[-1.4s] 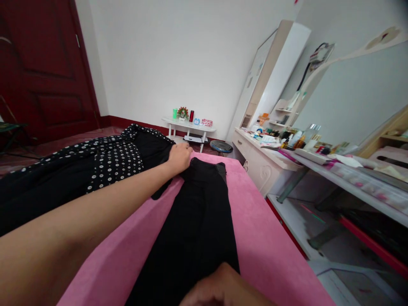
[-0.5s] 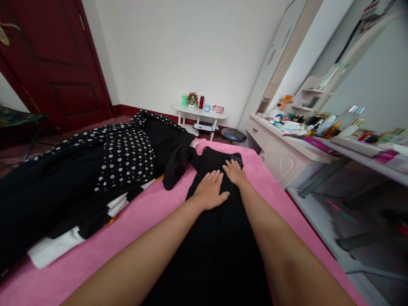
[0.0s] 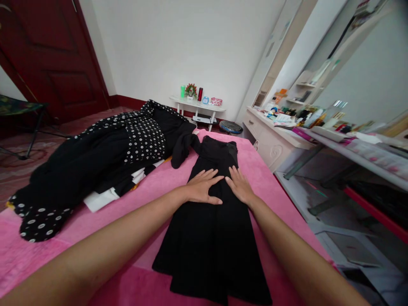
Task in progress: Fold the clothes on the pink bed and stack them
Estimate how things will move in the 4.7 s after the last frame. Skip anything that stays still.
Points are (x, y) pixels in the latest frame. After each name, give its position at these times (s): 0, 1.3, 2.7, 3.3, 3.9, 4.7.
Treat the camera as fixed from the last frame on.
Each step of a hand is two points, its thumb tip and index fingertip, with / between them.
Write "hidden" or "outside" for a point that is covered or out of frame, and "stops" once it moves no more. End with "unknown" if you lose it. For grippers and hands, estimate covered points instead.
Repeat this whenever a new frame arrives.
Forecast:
left hand: (222, 204)/(224, 176) (182, 155)/(187, 139) (233, 191)/(234, 183) (213, 169)/(218, 166) (220, 171)/(221, 162) (222, 200)/(222, 171)

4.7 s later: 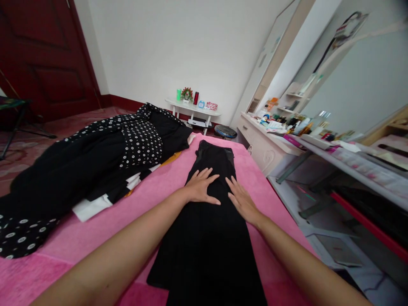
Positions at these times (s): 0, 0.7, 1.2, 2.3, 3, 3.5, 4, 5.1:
black garment with leather-like panel: (209, 221) (209, 221) (209, 221) (209, 221) (209, 221) (209, 221) (232, 216) (225, 186)
left hand: (219, 206)/(219, 176) (206, 277)/(208, 265) (230, 185)/(228, 171) (224, 179)/(215, 164) (194, 208)/(206, 194) (168, 242)/(192, 252) (208, 198)/(209, 196) (218, 143)/(216, 138)
right hand: (229, 193)/(227, 179) (240, 245)/(228, 242) (226, 222)/(222, 231) (201, 153)/(202, 148) (244, 224)/(231, 209) (242, 264)/(226, 250) unknown

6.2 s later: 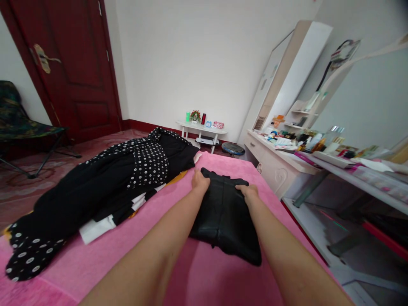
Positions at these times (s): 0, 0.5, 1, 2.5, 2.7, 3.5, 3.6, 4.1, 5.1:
black garment with leather-like panel: (224, 214) (240, 158) (225, 185) (230, 191) (226, 189) (242, 167) (241, 161) (242, 168) (243, 170)
left hand: (209, 177)/(199, 166) (214, 164)/(216, 155) (198, 199)/(210, 193) (227, 207)/(226, 191) unknown
right hand: (236, 183)/(245, 181) (257, 173)/(262, 164) (253, 213)/(244, 197) unknown

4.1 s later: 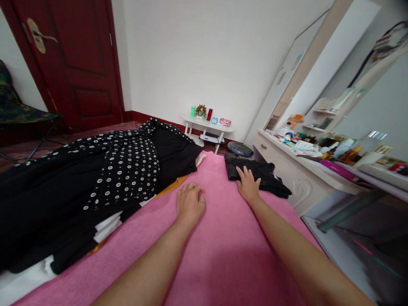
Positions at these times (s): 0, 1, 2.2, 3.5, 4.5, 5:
black top with polka-dot sleeves: (80, 183) (80, 183) (80, 183) (80, 183) (43, 209) (181, 264)
left hand: (200, 197)/(204, 192) (221, 227)/(217, 207) outside outside (86, 106)/(92, 111) outside
right hand: (240, 180)/(239, 167) (229, 215)/(235, 203) (329, 275)/(343, 281) (303, 273)/(298, 253) (233, 245)/(224, 239) (320, 251)/(286, 233)

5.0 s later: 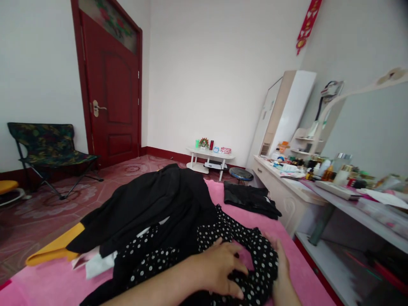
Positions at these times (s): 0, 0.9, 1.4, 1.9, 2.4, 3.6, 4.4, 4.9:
black top with polka-dot sleeves: (191, 251) (194, 244) (195, 252) (184, 252) (181, 241) (220, 252) (205, 255) (208, 249)
left hand: (245, 294)/(253, 268) (199, 234)/(204, 221) (199, 233)/(204, 221) (223, 267)/(230, 270) (175, 191)/(174, 189) (195, 226)/(204, 227) (179, 215)/(183, 206) (182, 205)/(187, 199)
right hand: (275, 237)/(260, 231) (205, 247)/(201, 234) (206, 247)/(201, 234) (224, 226)/(232, 217) (224, 245)/(226, 228) (241, 221)/(243, 203) (261, 217)/(265, 218) (274, 216)/(264, 222)

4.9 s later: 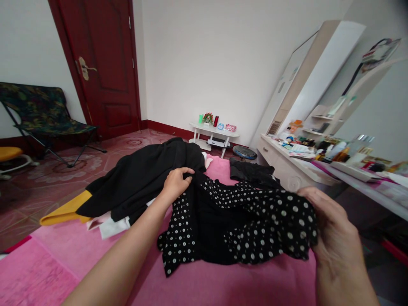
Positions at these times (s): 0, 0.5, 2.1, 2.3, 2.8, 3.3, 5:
black top with polka-dot sleeves: (220, 221) (220, 236) (239, 199) (228, 210) (225, 217) (212, 211) (203, 246)
left hand: (190, 178)/(195, 173) (228, 196)/(237, 194) (197, 120)/(194, 113) (209, 156)/(211, 145) (211, 281)/(226, 267) unknown
right hand: (307, 196)/(290, 201) (233, 203)/(231, 200) (317, 165)/(318, 163) (289, 187)/(295, 179) (268, 303)/(255, 246) (296, 285)/(277, 271) unknown

